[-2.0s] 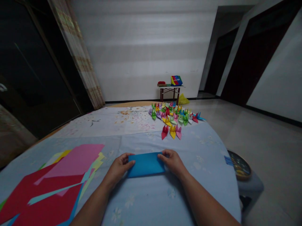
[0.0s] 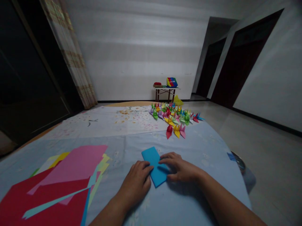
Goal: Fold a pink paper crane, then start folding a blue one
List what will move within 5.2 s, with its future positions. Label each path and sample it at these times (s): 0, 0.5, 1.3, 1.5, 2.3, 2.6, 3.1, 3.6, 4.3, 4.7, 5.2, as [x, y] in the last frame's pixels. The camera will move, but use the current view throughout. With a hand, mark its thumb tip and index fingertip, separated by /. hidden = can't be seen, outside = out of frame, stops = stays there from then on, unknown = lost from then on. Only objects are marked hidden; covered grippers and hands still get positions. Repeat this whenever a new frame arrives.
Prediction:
left hand: [148, 178]/[155, 169] [150, 177]/[155, 172] [151, 178]/[152, 167] [153, 181]/[155, 174] [153, 181]/[153, 172] [152, 174]/[153, 176] [154, 178]/[152, 177] [154, 178]/[153, 175] [151, 178]/[149, 171] [150, 172]/[145, 160] [149, 168]/[145, 160]
right hand: [170, 179]/[159, 163] [163, 176]/[157, 171] [159, 166]/[158, 159] [159, 167]/[158, 157] [159, 167]/[158, 155] [159, 167]/[158, 154] [156, 173]/[158, 153] [168, 168]/[170, 150] [167, 168]/[166, 154] [158, 169]/[157, 151] [158, 162]/[153, 156]

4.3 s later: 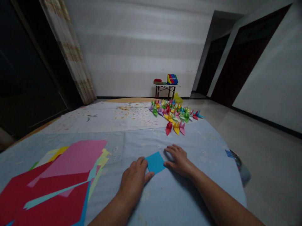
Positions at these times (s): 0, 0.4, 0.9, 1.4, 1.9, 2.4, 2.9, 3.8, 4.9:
blue origami paper: [155, 163] [153, 159] [155, 165] [151, 156] [154, 161] [154, 161] [152, 161] stops
left hand: [151, 173]/[149, 165] [150, 167]/[144, 155] [148, 163]/[145, 155] [148, 166]/[152, 160] [151, 174]/[156, 169] [153, 179]/[159, 171] [156, 179]/[160, 172] [160, 184]/[159, 168] [162, 185]/[160, 169]
right hand: [166, 163]/[165, 150] [157, 164]/[156, 146] [157, 157]/[153, 151] [162, 159]/[162, 160] [167, 165]/[162, 162] [169, 164]/[165, 163] [164, 159]/[165, 158] stops

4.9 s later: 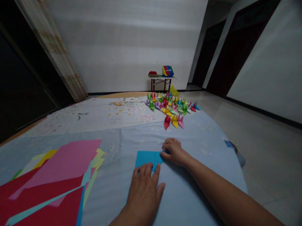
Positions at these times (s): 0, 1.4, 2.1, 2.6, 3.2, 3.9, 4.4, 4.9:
blue origami paper: [149, 159] [153, 156] [151, 158] [152, 157] [150, 155] [150, 150] [156, 158] [157, 158]
left hand: [163, 183]/[160, 166] [159, 176]/[163, 166] [158, 180]/[159, 173] [162, 178]/[163, 169] [159, 173]/[160, 161] [149, 151]/[145, 148] [147, 161]/[137, 143] [152, 168]/[155, 160]
right hand: [161, 154]/[164, 153] [171, 146]/[172, 135] [161, 156]/[163, 143] [168, 151]/[170, 140] [162, 155]/[159, 146] [161, 152]/[160, 137] [162, 156]/[158, 146] [166, 154]/[159, 144]

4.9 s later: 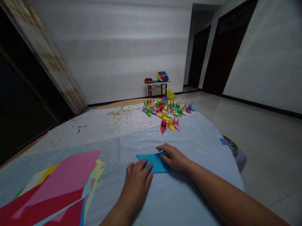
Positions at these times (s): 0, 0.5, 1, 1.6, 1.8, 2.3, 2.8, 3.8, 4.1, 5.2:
blue origami paper: [155, 163] [153, 161] [150, 160] [149, 160] [149, 160] [149, 160] [148, 159] [151, 158] stops
left hand: [150, 174]/[153, 165] [150, 172]/[153, 165] [153, 178]/[155, 171] [155, 181]/[156, 169] [155, 181]/[156, 168] [155, 181]/[156, 168] [155, 178]/[158, 168] [154, 178]/[157, 169] unknown
right hand: [163, 158]/[156, 149] [168, 168]/[159, 164] [159, 159]/[159, 159] [155, 158]/[155, 155] [154, 158]/[154, 155] [154, 158]/[154, 155] [155, 158]/[154, 149] [160, 155]/[163, 141] [164, 152]/[167, 139] [162, 148]/[163, 139]

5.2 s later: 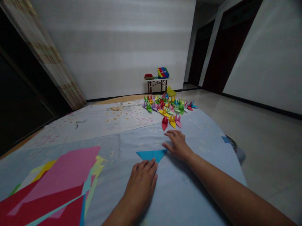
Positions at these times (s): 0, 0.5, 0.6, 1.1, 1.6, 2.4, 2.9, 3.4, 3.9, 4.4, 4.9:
blue origami paper: [152, 155] [151, 157] [151, 159] [151, 157] [151, 156] [151, 155] [152, 156] [151, 159] [146, 160] [153, 164] [157, 163]
left hand: [155, 175]/[159, 166] [155, 182]/[157, 172] [154, 175]/[154, 174] [157, 180]/[157, 167] [156, 177]/[157, 168] [148, 162]/[149, 157] [149, 160]/[150, 154] [149, 159]/[151, 154] [152, 162]/[149, 153] [156, 166]/[152, 153] [155, 167]/[151, 154]
right hand: [164, 145]/[164, 136] [157, 157]/[159, 148] [157, 157]/[159, 148] [157, 157]/[159, 148] [157, 156]/[157, 151] [158, 154]/[159, 153] [159, 156]/[157, 157] [156, 157]/[150, 151] [155, 168]/[147, 148] [157, 162]/[148, 156] [159, 155]/[154, 154]

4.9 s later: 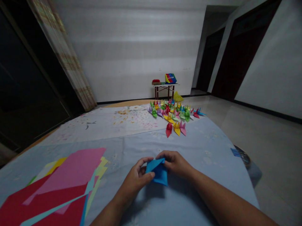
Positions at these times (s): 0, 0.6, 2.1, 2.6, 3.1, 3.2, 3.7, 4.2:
blue origami paper: [158, 171] [152, 175] [154, 176] [152, 177] [152, 177] [153, 177] [157, 178] [158, 178]
left hand: [155, 174]/[153, 160] [149, 165]/[144, 156] [151, 165]/[151, 161] [149, 165]/[148, 161] [146, 165]/[147, 162] [146, 167]/[149, 164] [148, 176]/[154, 167] [148, 177]/[155, 167]
right hand: [161, 163]/[156, 161] [157, 166]/[152, 161] [156, 162]/[157, 164] [158, 164]/[157, 167] [158, 165]/[157, 167] [158, 165]/[157, 167] [158, 165]/[154, 164] [158, 168]/[153, 167]

